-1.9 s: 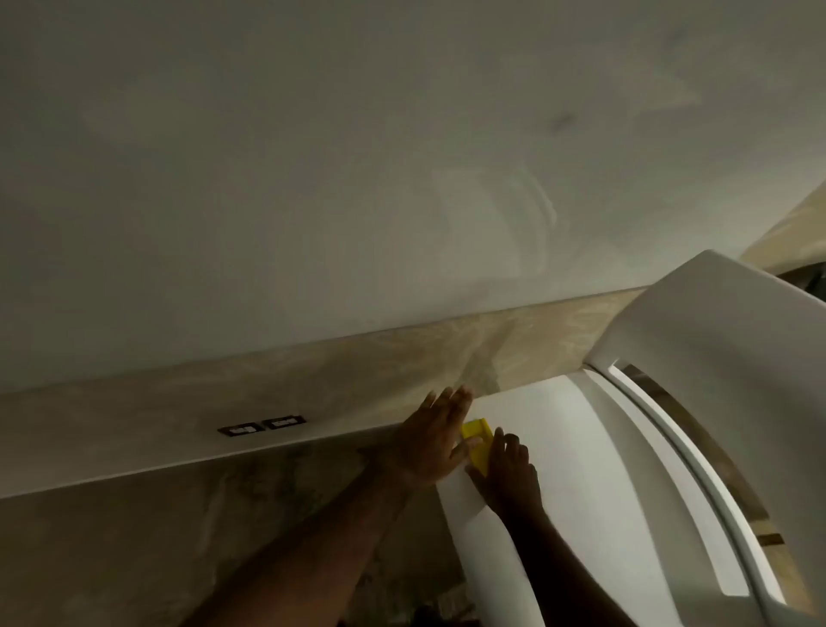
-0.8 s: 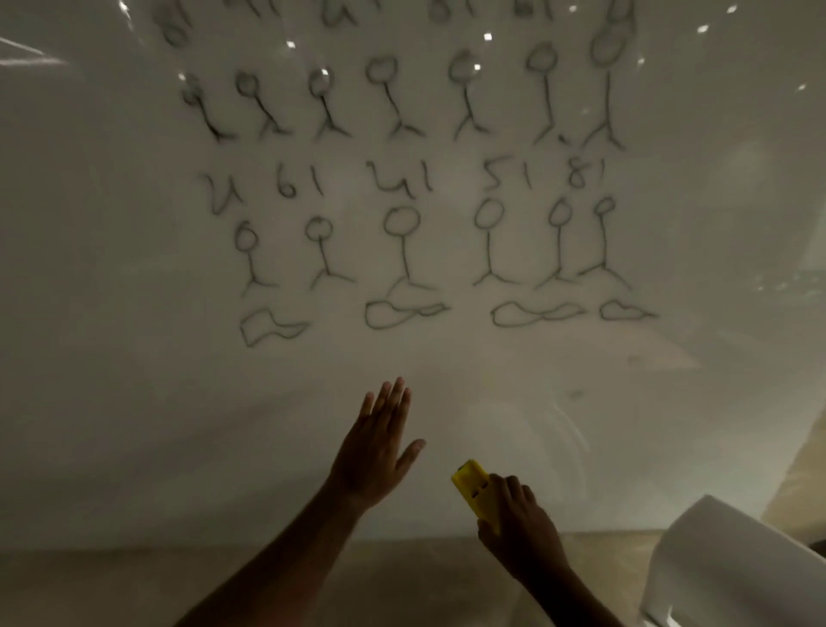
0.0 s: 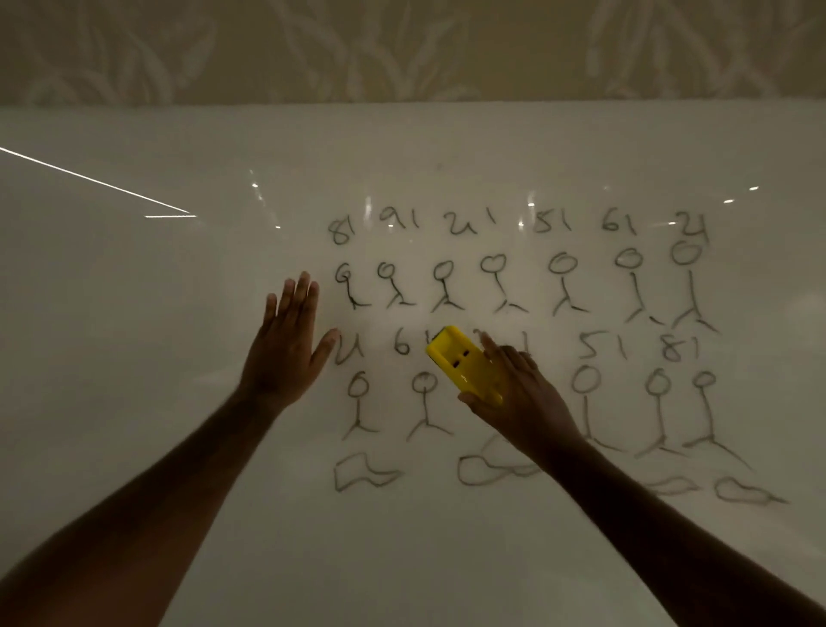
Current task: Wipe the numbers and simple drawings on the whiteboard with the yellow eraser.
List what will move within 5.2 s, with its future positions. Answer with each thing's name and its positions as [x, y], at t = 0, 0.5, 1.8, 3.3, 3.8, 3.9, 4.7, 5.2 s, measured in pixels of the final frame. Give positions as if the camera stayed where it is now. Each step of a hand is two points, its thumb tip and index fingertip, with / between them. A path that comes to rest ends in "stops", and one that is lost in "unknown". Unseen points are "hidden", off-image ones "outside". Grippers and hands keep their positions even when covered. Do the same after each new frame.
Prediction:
yellow whiteboard eraser: [467, 366] [383, 255] [367, 204] [359, 297] [395, 202] [374, 232] [414, 216] [479, 200]
left hand: [331, 329]/[308, 284] [317, 266]/[294, 227] [309, 264]/[293, 225] [302, 264]/[294, 228] [315, 256]/[303, 218] [318, 253]/[306, 214] [347, 236]/[329, 196] [358, 236]/[345, 196]
right hand: [456, 393]/[482, 330] [388, 281]/[403, 235] [372, 230]/[376, 191] [377, 308]/[366, 273] [398, 225]/[403, 185] [382, 247]/[383, 211] [422, 234]/[427, 195] [482, 217]/[495, 179]

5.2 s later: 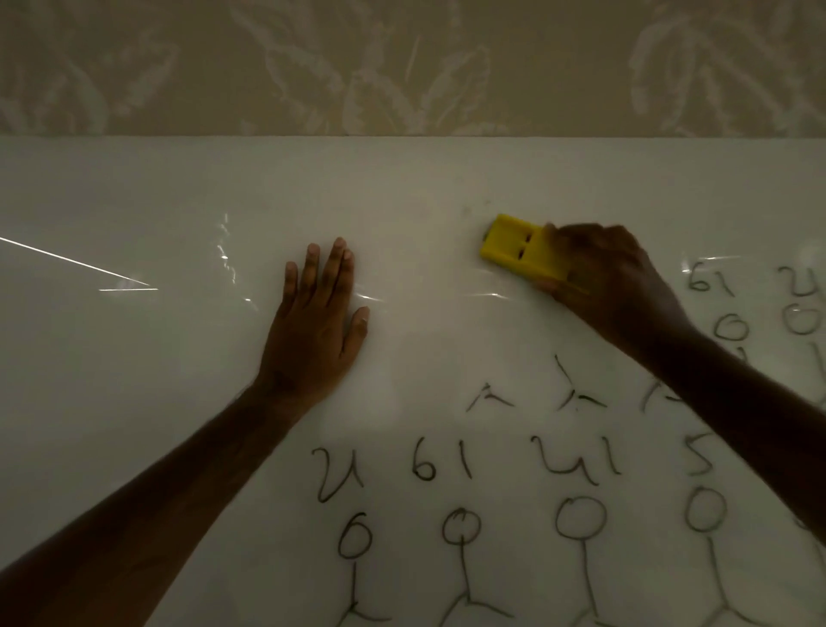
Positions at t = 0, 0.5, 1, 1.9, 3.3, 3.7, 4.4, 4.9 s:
yellow whiteboard eraser: [532, 253] [539, 357] [516, 310] [639, 348] [690, 318] [654, 307] [720, 307] [756, 280]
left hand: [360, 304]/[342, 251] [394, 305]/[374, 252] [412, 303]/[392, 248] [480, 298]/[459, 243] [530, 300]/[509, 244] [554, 298]/[538, 243] [567, 299]/[548, 243] [580, 295]/[555, 241]
right hand: [541, 276]/[551, 227] [561, 380]/[553, 337] [535, 342]/[537, 290] [662, 374]/[653, 324] [711, 345]/[707, 298] [673, 333]/[675, 281] [750, 336]/[750, 282] [774, 309]/[776, 258]

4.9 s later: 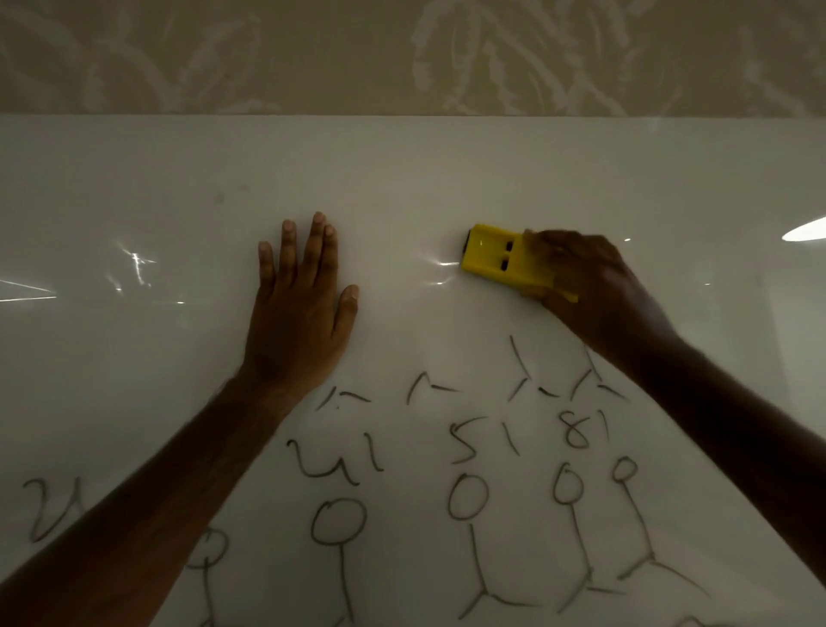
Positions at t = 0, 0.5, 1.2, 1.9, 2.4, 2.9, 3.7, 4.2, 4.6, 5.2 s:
yellow whiteboard eraser: [516, 260] [572, 217] [572, 312] [552, 362] [484, 356] [463, 337] [439, 408] [365, 370] [377, 323] [336, 341]
left hand: [348, 284]/[320, 227] [349, 285]/[323, 228] [351, 288]/[327, 228] [355, 290]/[336, 230] [359, 294]/[338, 232] [354, 300]/[340, 238] [316, 308]/[303, 248] [261, 303]/[242, 245] [220, 313]/[198, 253] [195, 324]/[176, 263]
right hand: [529, 288]/[535, 237] [581, 259]/[588, 206] [591, 345]/[592, 296] [577, 391]/[577, 339] [505, 381]/[501, 333] [477, 374]/[478, 332] [468, 427]/[456, 376] [385, 401]/[382, 344] [390, 354]/[396, 308] [349, 370]/[355, 318]

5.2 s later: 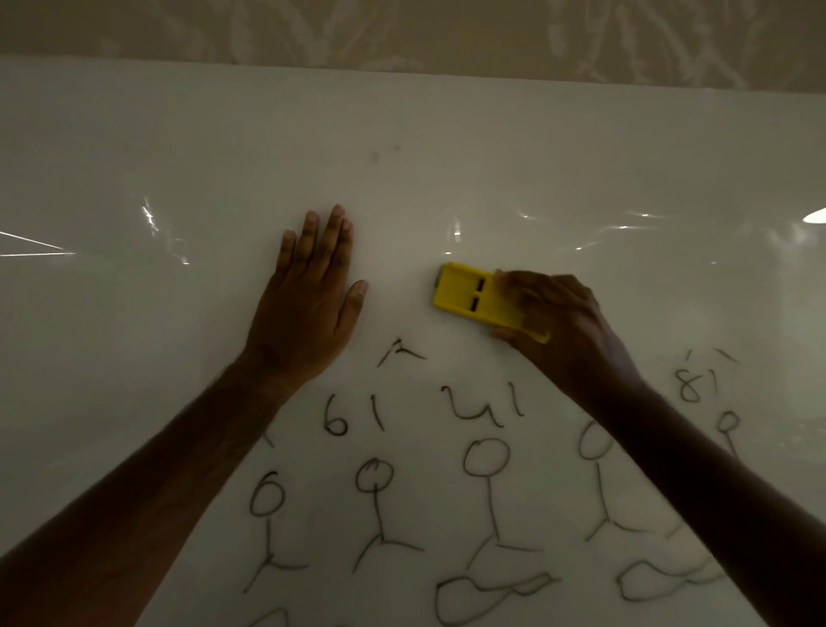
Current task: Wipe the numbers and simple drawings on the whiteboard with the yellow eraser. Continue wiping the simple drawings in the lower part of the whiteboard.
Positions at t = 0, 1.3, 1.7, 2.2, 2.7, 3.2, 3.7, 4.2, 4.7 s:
yellow whiteboard eraser: [487, 299] [329, 329] [346, 338] [325, 387] [286, 444] [269, 455] [278, 455] [341, 384] [393, 350]
left hand: [356, 278]/[336, 220] [216, 295]/[208, 237] [193, 301]/[179, 241] [184, 323]/[161, 266] [176, 329]/[159, 273] [172, 335]/[159, 281] [171, 338]/[156, 284] [173, 339]/[159, 284] [240, 351]/[226, 292]
right hand: [500, 326]/[507, 278] [347, 366]/[343, 314] [355, 363]/[353, 308] [342, 411]/[335, 359] [316, 451]/[296, 402] [298, 464]/[276, 423] [309, 473]/[297, 424] [356, 414]/[355, 365] [405, 381]/[404, 327]

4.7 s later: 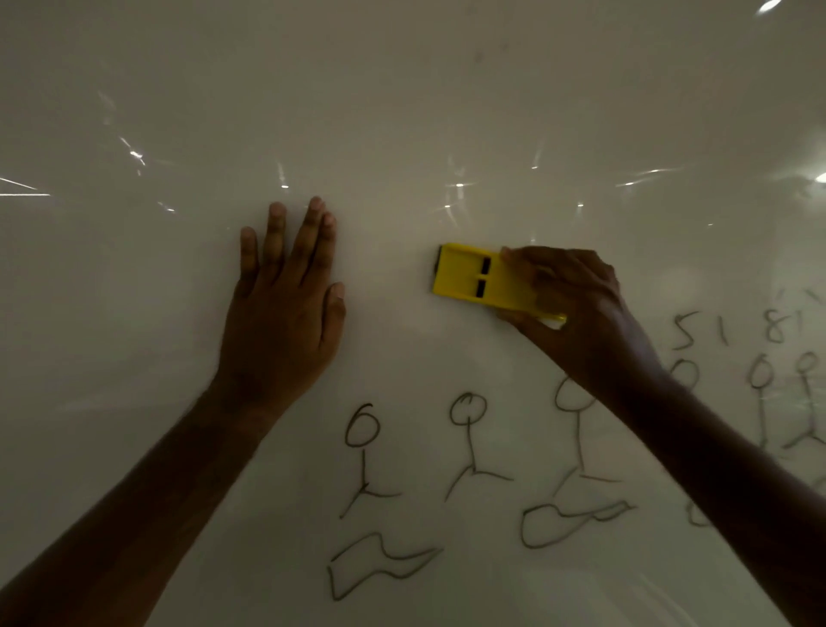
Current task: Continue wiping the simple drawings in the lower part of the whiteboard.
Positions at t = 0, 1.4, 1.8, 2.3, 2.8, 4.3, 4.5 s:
yellow whiteboard eraser: [494, 281] [567, 309] [648, 272] [672, 313] [666, 356] [768, 264] [756, 333]
left hand: [331, 278]/[316, 211] [432, 237]/[420, 171] [466, 237]/[456, 171] [489, 239]/[479, 172] [524, 241]/[515, 176] [600, 237]/[590, 171] [603, 239]/[594, 171]
right hand: [506, 313]/[510, 256] [587, 343]/[591, 296] [654, 301]/[667, 251] [690, 338]/[694, 291] [692, 371]/[690, 327] [776, 298]/[799, 246] [771, 360]/[779, 314]

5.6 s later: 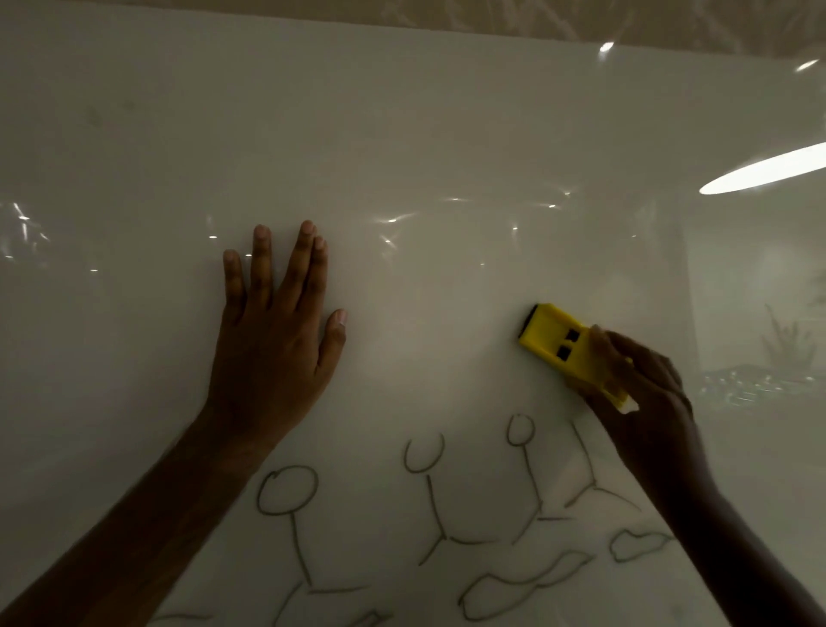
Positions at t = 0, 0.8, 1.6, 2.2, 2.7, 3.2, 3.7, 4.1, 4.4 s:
yellow whiteboard eraser: [574, 350] [539, 474] [500, 412] [444, 426] [400, 480] [312, 544] [213, 520] [233, 426] [166, 571]
left hand: [332, 307]/[305, 237] [338, 315]/[316, 243] [318, 338]/[302, 269] [276, 349]/[256, 276] [204, 361]/[175, 283] [154, 371]/[119, 289] [106, 382]/[80, 301] [51, 395]/[22, 312] outside
right hand: [574, 396]/[591, 347] [562, 491]/[563, 442] [504, 438]/[507, 387] [451, 448]/[450, 398] [420, 500]/[411, 454] [340, 553]/[330, 504] [240, 545]/[229, 492] [251, 459]/[251, 396] [202, 581]/[187, 528]

